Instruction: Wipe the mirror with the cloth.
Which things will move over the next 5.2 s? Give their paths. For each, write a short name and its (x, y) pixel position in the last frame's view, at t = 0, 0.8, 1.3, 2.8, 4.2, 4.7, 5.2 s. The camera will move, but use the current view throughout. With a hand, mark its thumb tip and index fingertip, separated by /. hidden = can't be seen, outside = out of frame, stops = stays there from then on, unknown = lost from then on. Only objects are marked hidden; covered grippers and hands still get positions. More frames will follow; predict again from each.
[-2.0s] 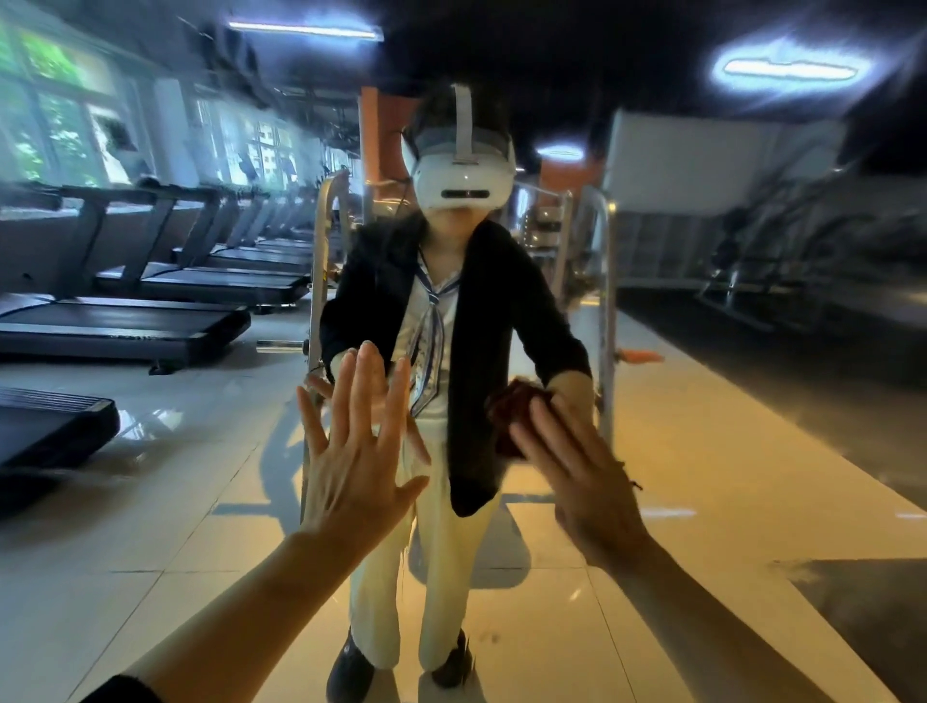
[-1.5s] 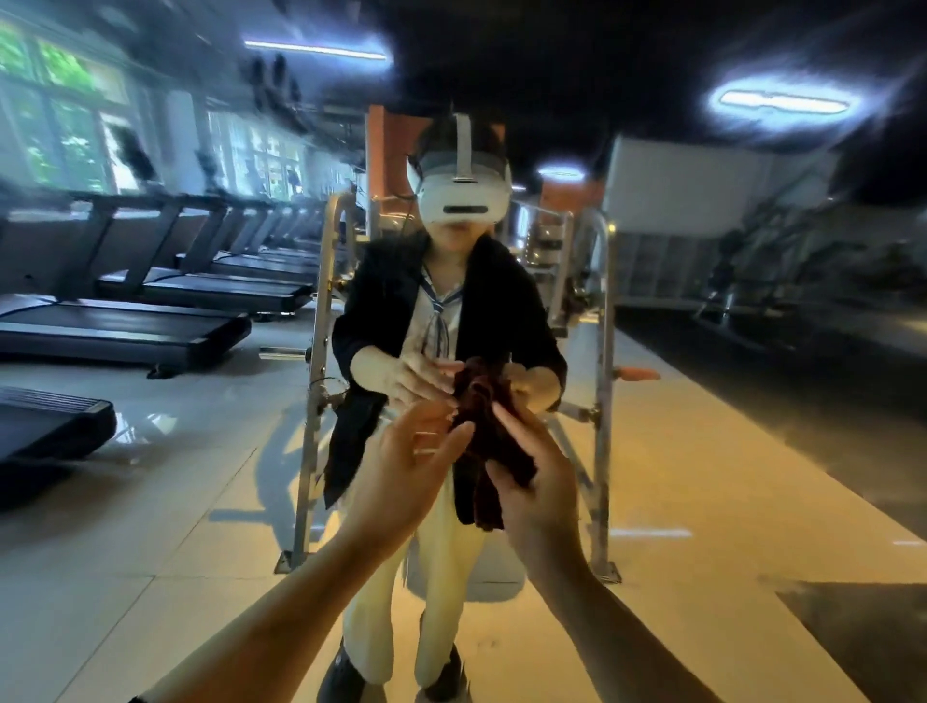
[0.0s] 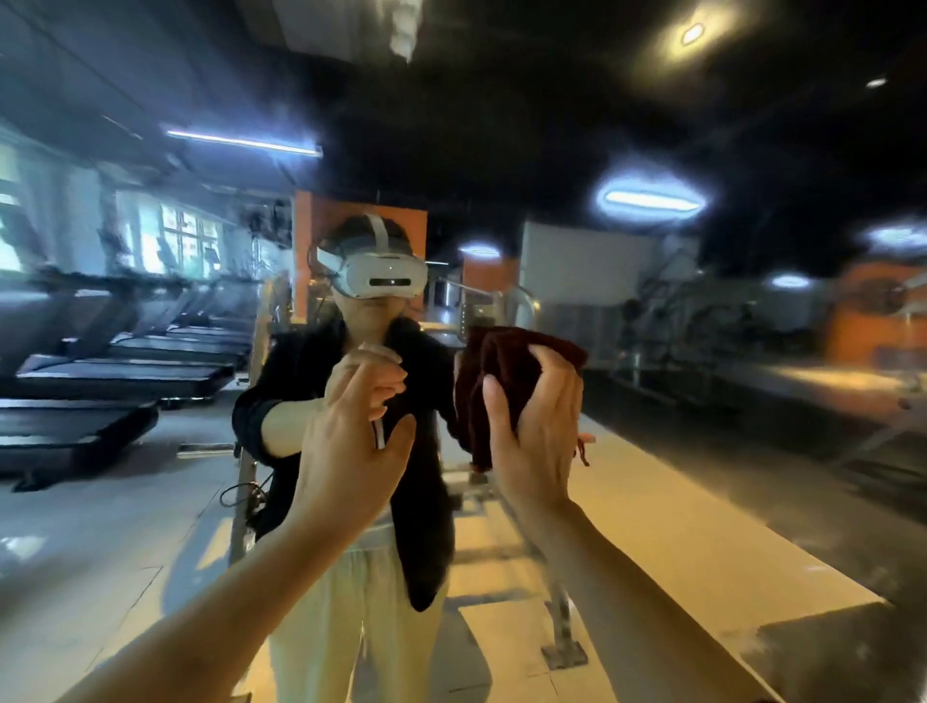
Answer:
dark red cloth: (517, 388) (583, 367) (601, 269) (744, 235) outside (588, 32) outside
left hand: (405, 415)/(407, 373) (458, 339)/(467, 266) (462, 335)/(470, 252) (571, 241)/(574, 177) (89, 71)/outside (361, 77)/(365, 13) (151, 4)/outside
right hand: (484, 377)/(518, 349) (552, 371)/(564, 340) (559, 275)/(576, 224) (728, 214)/(757, 182) outside (557, 15)/outside outside

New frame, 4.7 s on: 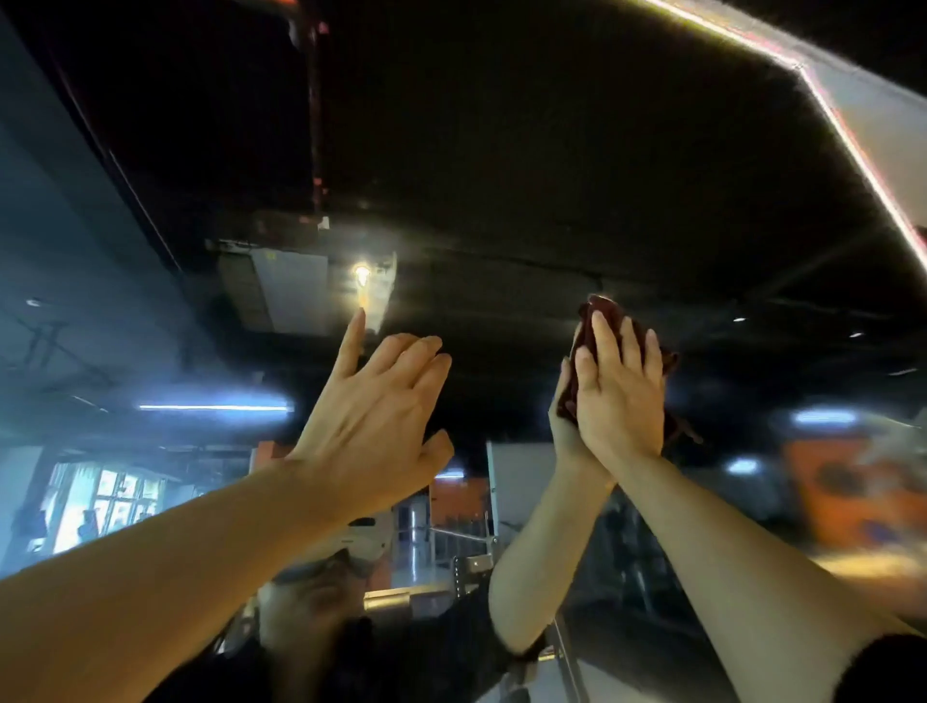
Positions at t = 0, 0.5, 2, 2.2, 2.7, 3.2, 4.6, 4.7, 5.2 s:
dark red cloth: (614, 362) (370, 268) (34, 497) (363, 487) (509, 532) (574, 565) outside outside outside
left hand: (442, 434)/(431, 372) (249, 404)/(236, 342) outside outside outside/(230, 580) outside/(317, 575) outside outside outside
right hand: (590, 355)/(602, 324) (319, 263)/(331, 218) outside/(3, 435) (314, 484)/(350, 422) (479, 522)/(503, 464) (540, 564)/(556, 504) outside/(646, 666) outside outside

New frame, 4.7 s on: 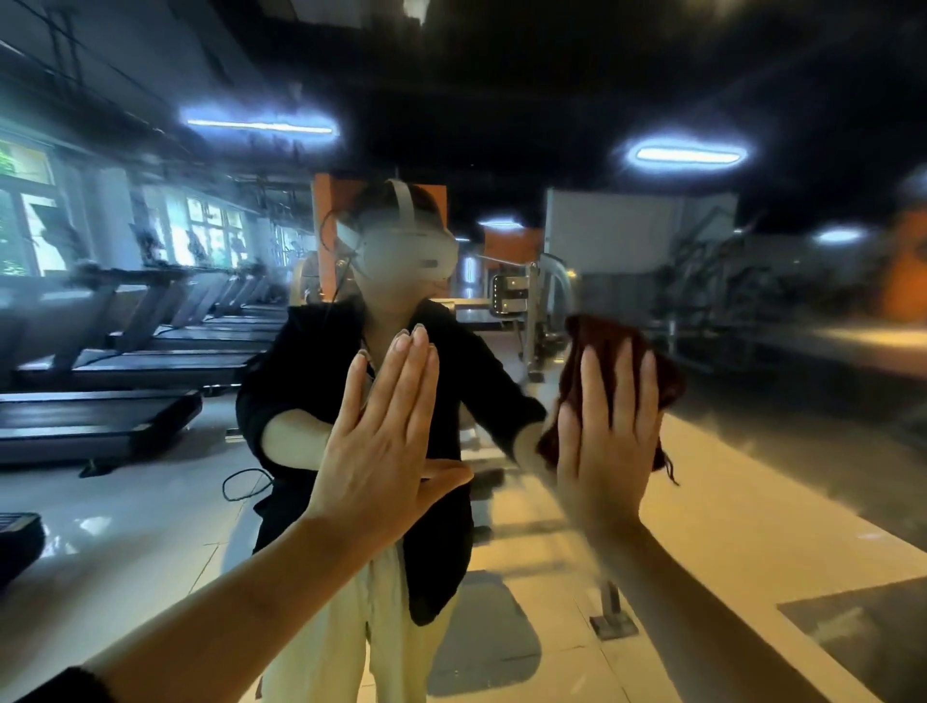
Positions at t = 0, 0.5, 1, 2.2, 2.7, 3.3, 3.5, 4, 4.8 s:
dark red cloth: (611, 391) (642, 477) (538, 521) (389, 394) (322, 316) (318, 320) (329, 199) (148, 159) (286, 233)
left hand: (472, 457)/(426, 345) (471, 453)/(424, 344) (475, 453)/(425, 341) (268, 522)/(193, 414) (110, 342)/(73, 245) (126, 294)/(88, 189) (131, 296)/(94, 194) outside outside
right hand: (576, 402)/(595, 351) (607, 486)/(624, 439) (491, 535)/(514, 483) (363, 400)/(394, 349) (284, 329)/(308, 262) (287, 341)/(289, 277) (293, 200)/(331, 140) (88, 174)/(128, 99) (247, 233)/(293, 173)

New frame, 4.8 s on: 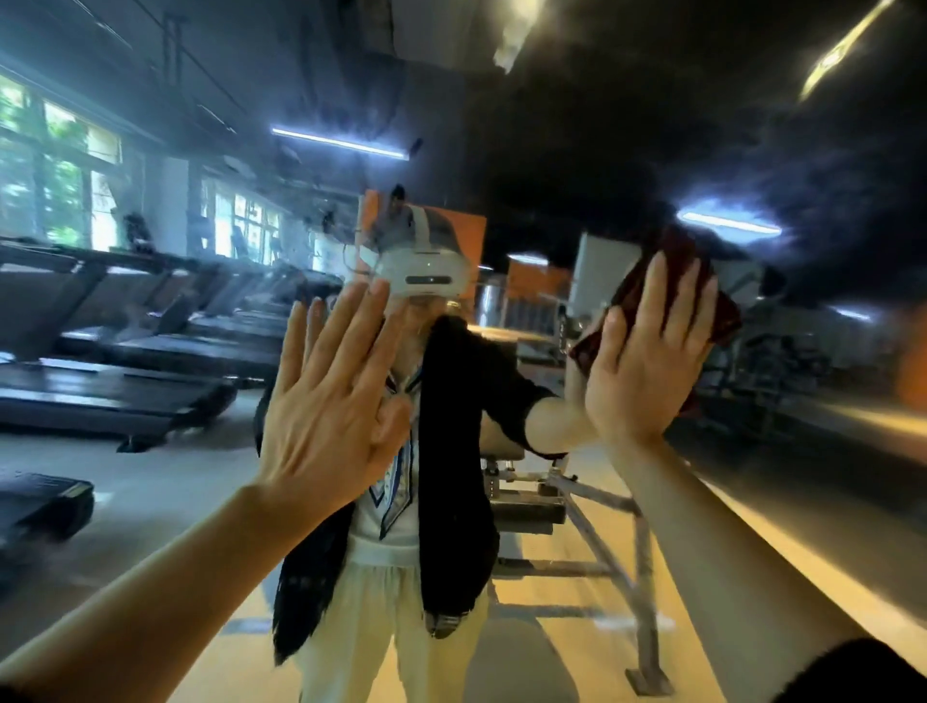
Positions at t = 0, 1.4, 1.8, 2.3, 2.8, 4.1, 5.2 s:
dark red cloth: (659, 307) (595, 528) (756, 548) (839, 509) (908, 516) (749, 283) (860, 117)
left hand: (406, 384)/(391, 296) (466, 613)/(464, 491) (573, 600)/(587, 496) (668, 560)/(693, 472) (738, 516)/(768, 452) (557, 307)/(566, 244) (681, 186)/(659, 106)
right hand: (630, 304)/(670, 262) (558, 549)/(567, 500) (717, 539)/(753, 507) (813, 503)/(836, 469) (908, 495)/(926, 479) (707, 283)/(733, 237) (839, 92)/(865, 54)

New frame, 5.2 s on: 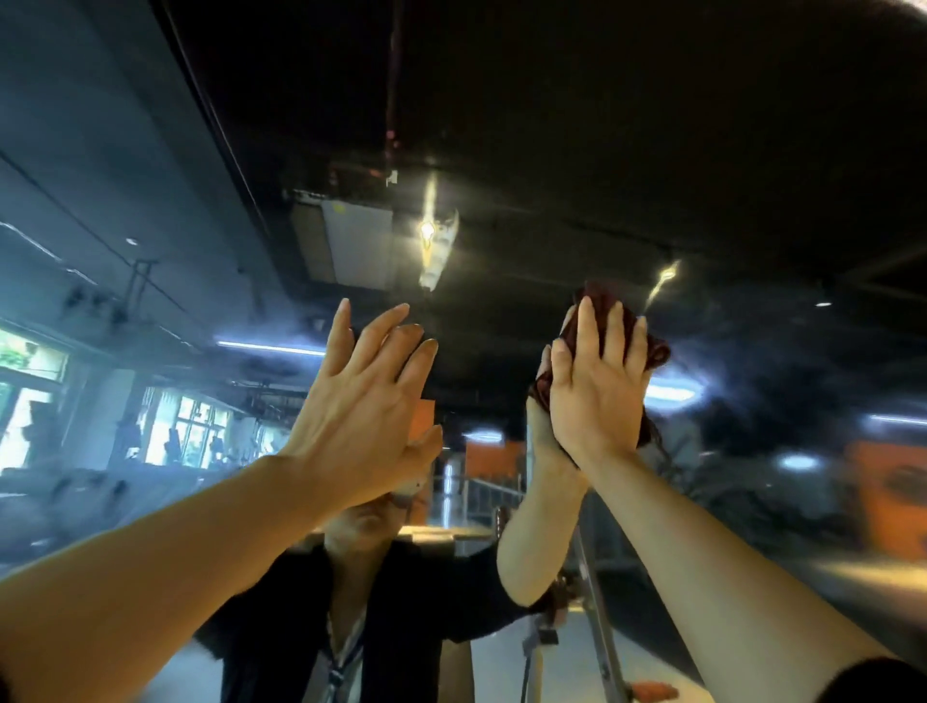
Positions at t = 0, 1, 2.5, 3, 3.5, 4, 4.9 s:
dark red cloth: (601, 355) outside outside (176, 488) (526, 631) (312, 522) outside
left hand: (438, 433)/(420, 359) outside outside outside/(13, 554) outside/(243, 629) outside outside
right hand: (569, 340)/(592, 309) outside outside (102, 523)/(135, 443) (485, 641)/(518, 573) (245, 544)/(266, 468) outside

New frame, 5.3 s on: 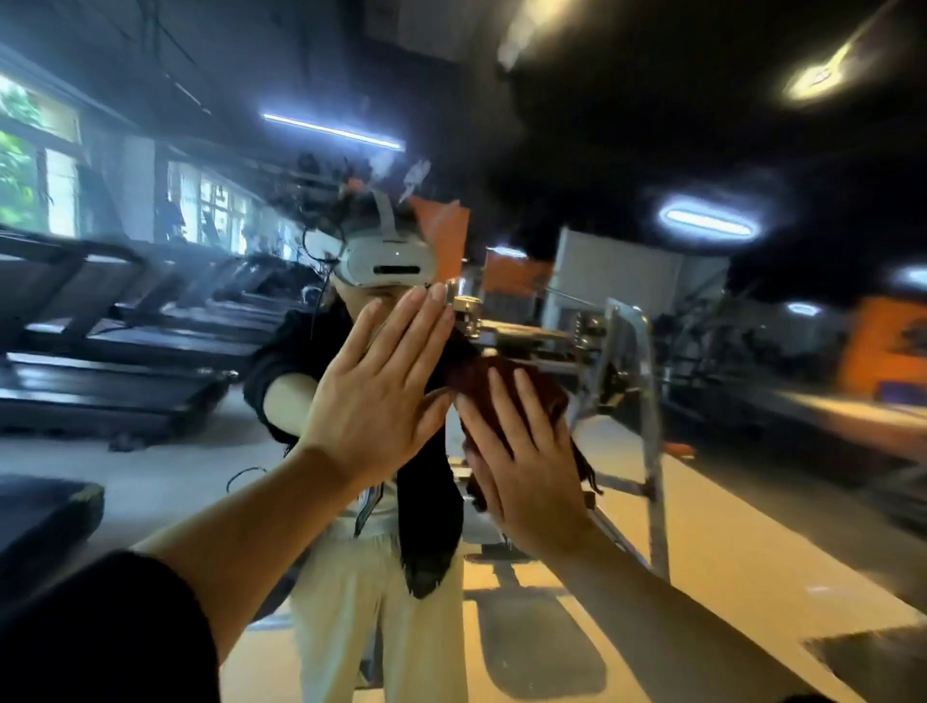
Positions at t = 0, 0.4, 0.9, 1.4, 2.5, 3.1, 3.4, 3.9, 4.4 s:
dark red cloth: (510, 420) (516, 399) (573, 372) (560, 472) (738, 448) (486, 449) (269, 492) (309, 463) (413, 409)
left hand: (451, 385)/(442, 303) (426, 441)/(432, 357) (473, 500)/(479, 407) (512, 556)/(494, 457) (606, 577)/(588, 482) (345, 567)/(304, 462) (245, 578)/(206, 448) (201, 563)/(191, 454) (214, 516)/(197, 413)
right hand: (471, 440)/(468, 383) (465, 421)/(484, 365) (525, 381)/(534, 329) (513, 492)/(527, 437) (704, 453)/(726, 413) (441, 457)/(471, 405) (214, 521)/(222, 455) (271, 477)/(288, 415) (381, 413)/(405, 358)

